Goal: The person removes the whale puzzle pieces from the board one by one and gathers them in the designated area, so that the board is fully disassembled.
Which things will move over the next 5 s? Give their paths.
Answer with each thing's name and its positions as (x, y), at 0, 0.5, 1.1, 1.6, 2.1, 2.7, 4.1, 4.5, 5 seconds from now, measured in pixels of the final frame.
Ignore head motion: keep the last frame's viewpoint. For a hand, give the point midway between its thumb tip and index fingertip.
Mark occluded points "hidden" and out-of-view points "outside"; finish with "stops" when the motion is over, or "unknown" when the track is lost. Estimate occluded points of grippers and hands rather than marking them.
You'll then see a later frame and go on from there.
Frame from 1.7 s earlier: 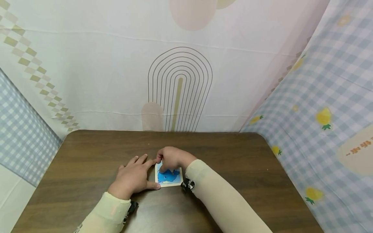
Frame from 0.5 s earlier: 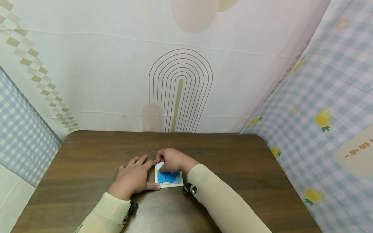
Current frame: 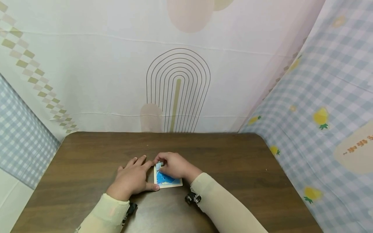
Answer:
light blue corner puzzle piece: (159, 166) (160, 165) (163, 161) (176, 155) (190, 149) (195, 150) stops
right hand: (159, 166) (162, 164) (165, 158) (178, 153) (192, 147) (197, 147) (198, 147) (193, 144) (177, 154)

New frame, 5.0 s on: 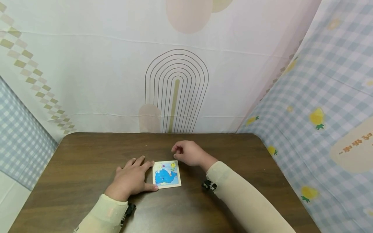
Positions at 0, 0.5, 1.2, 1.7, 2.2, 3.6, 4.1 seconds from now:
right hand: (175, 154) (167, 165) (166, 167) (167, 166) (166, 166) (165, 167) (169, 161)

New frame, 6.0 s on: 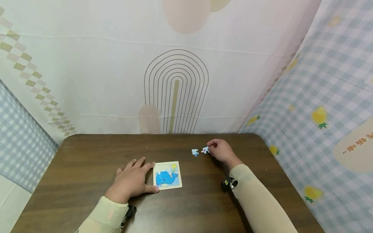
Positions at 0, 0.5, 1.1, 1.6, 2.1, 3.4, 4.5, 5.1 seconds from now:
right hand: (210, 147) (210, 147) (206, 145) (185, 154) (176, 167) (172, 167) stops

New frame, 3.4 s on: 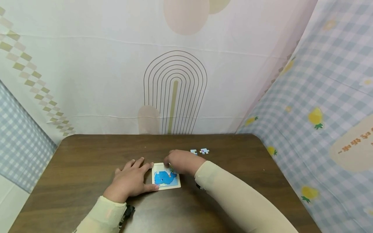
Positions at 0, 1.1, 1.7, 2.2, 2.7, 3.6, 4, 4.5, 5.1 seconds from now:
corner puzzle piece with yellow sun: (173, 169) (172, 168) (172, 169) (174, 168) (191, 153) (215, 148) stops
right hand: (171, 167) (172, 167) (171, 169) (176, 165) (194, 151) (217, 145) (218, 145) (217, 146) (215, 144)

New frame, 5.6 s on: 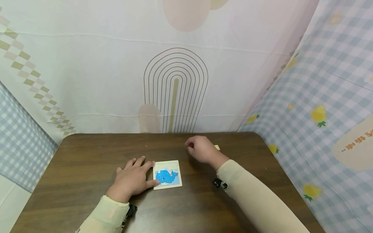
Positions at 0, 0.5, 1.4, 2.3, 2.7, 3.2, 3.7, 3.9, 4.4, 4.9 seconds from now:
blue whale-head puzzle piece: (159, 174) (159, 174) (158, 175) (159, 175) (160, 174) (160, 174) (163, 173) (170, 166) (191, 154) (198, 158)
right hand: (189, 147) (168, 162) (159, 170) (162, 173) (163, 173) (163, 173) (166, 170) (172, 163) (194, 151) (202, 155)

